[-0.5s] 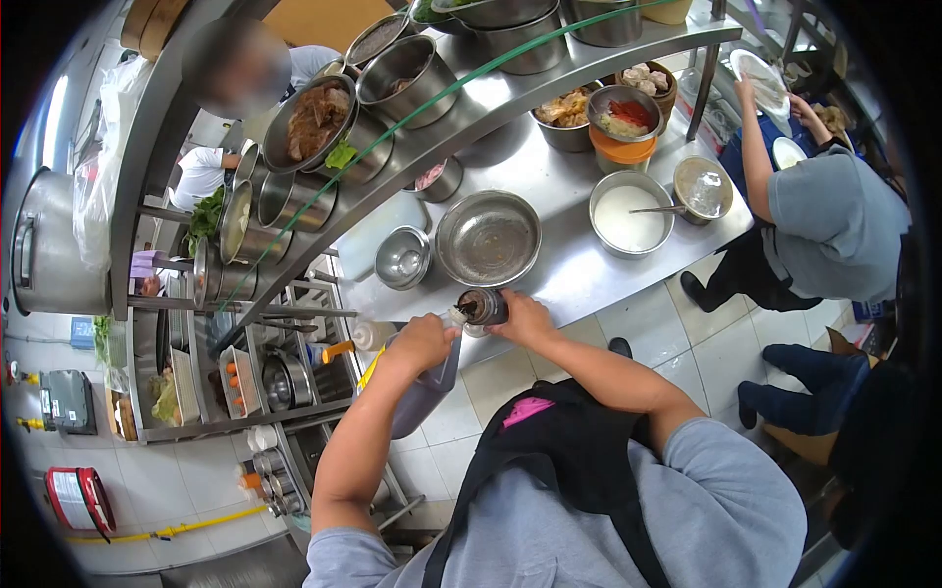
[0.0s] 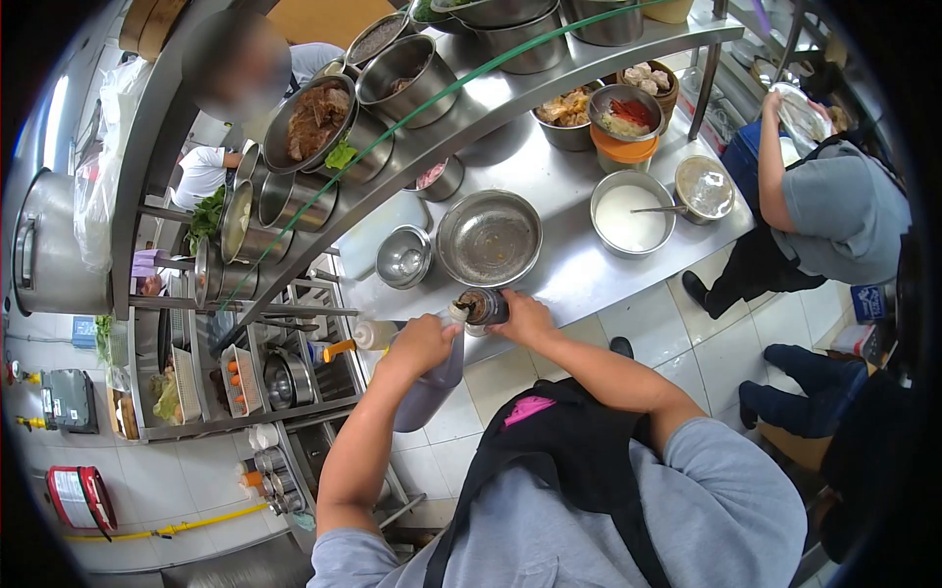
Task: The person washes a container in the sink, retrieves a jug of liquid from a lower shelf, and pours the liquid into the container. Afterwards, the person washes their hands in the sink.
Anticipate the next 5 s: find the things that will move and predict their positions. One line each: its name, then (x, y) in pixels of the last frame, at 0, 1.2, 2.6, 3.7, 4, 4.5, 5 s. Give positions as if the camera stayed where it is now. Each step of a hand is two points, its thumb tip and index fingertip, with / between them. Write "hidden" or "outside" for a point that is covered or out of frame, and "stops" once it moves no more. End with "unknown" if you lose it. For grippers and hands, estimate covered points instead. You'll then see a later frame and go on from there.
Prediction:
large plastic jug of dark sauce: (428, 382) (503, 386) (733, 435) (780, 445) (776, 435) (751, 414) (753, 413)
red jug cap: hidden (523, 365) (758, 433) (789, 442) (783, 433) (765, 407) (768, 403)
left hand: (456, 325)/(434, 330) (527, 383)/(516, 388) (746, 441)/(734, 430) (786, 451)/(777, 442) (782, 441)/(773, 431) (764, 416)/(745, 411) (767, 413)/(750, 408)
right hand: (493, 326)/(506, 293) (531, 372)/(512, 345) (752, 441)/(768, 425) (791, 531)/(788, 530) (840, 525)/(838, 526) (840, 504)/(837, 502) (831, 513)/(829, 510)

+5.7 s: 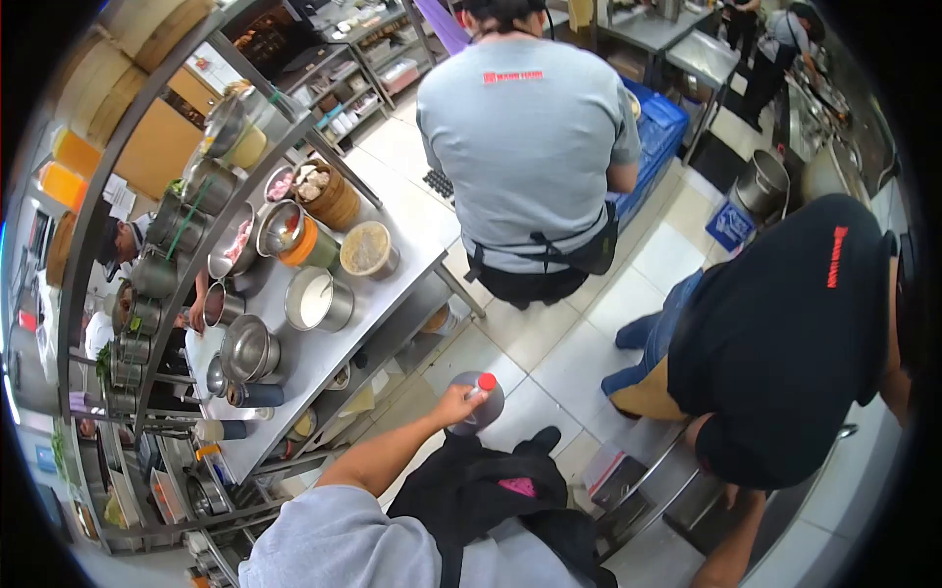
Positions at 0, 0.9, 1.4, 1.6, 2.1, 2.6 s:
large plastic jug of dark sauce: (474, 403) (426, 357) hidden hidden hidden hidden
left hand: (487, 393)/(476, 398) (404, 347)/(406, 348) (410, 348)/(409, 347) (410, 352)/(408, 347) (485, 369)/(489, 359) (554, 356)/(554, 343)
right hand: (766, 470)/(763, 466) (703, 530)/(710, 531) (707, 524)/(707, 530) (707, 524)/(707, 528) (743, 512)/(749, 510) (814, 435)/(819, 430)

